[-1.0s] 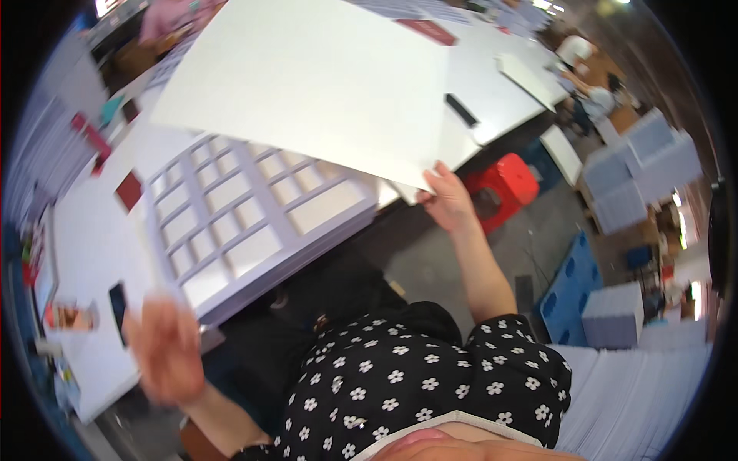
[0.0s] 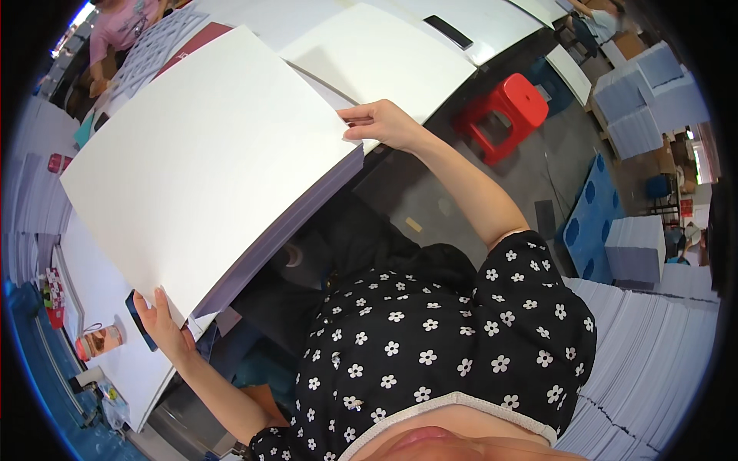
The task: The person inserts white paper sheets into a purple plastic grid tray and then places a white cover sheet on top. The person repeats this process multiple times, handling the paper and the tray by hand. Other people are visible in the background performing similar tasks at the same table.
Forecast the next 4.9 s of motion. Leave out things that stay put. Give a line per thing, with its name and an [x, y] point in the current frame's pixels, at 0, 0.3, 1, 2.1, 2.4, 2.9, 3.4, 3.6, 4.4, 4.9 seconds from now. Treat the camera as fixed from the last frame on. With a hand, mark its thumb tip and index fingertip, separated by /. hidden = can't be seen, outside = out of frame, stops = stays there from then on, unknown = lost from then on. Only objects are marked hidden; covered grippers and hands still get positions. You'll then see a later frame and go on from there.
large white cover sheet: [202, 161] [206, 159] [204, 167] [212, 181] [214, 180] [215, 189] [222, 180] [228, 185] [232, 164] [232, 173]
left hand: [156, 288]/[144, 276] [157, 287]/[146, 274] [160, 286]/[148, 273] [169, 283]/[154, 274] [174, 282]/[161, 271] [174, 280]/[162, 265] [176, 281]/[169, 269] [178, 290]/[168, 278] [171, 290]/[158, 273] [172, 293]/[159, 277]
right hand: [347, 134]/[339, 114] [347, 138]/[340, 118] [353, 139]/[344, 108] [303, 237]/[281, 203] [301, 244]/[268, 225] [301, 238]/[269, 223] [301, 240]/[271, 224] [298, 246]/[270, 227] [338, 151]/[334, 134] [250, 91]/[258, 84]

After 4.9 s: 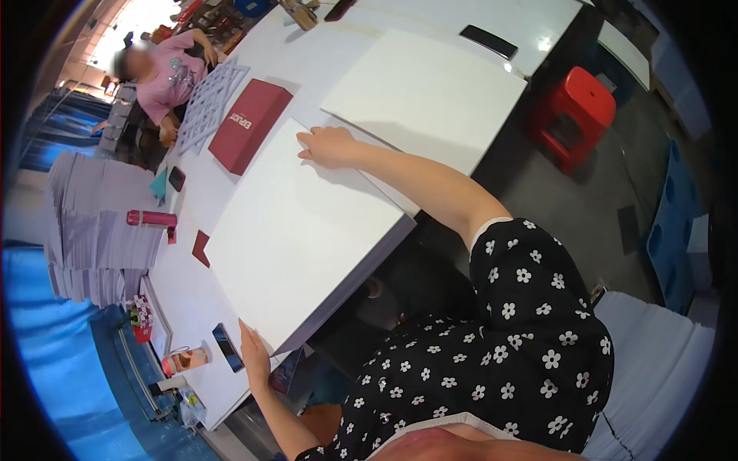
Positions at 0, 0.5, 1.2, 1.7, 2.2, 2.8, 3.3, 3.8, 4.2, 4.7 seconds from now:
left hand: [252, 332]/[241, 318] [258, 329]/[246, 316] [264, 327]/[249, 310] [262, 325]/[250, 309] [268, 334]/[252, 324] [267, 335]/[254, 323] [254, 338]/[257, 320] [258, 302]/[246, 297] [259, 302]/[247, 299] unknown
right hand: [300, 155]/[308, 144] [299, 140]/[302, 121] [236, 242]/[224, 223] [258, 307]/[237, 291] [330, 339]/[295, 299] [325, 241]/[312, 208] [384, 135]/[388, 109] [404, 150]/[405, 118] [404, 149]/[404, 118] [407, 146]/[405, 125]

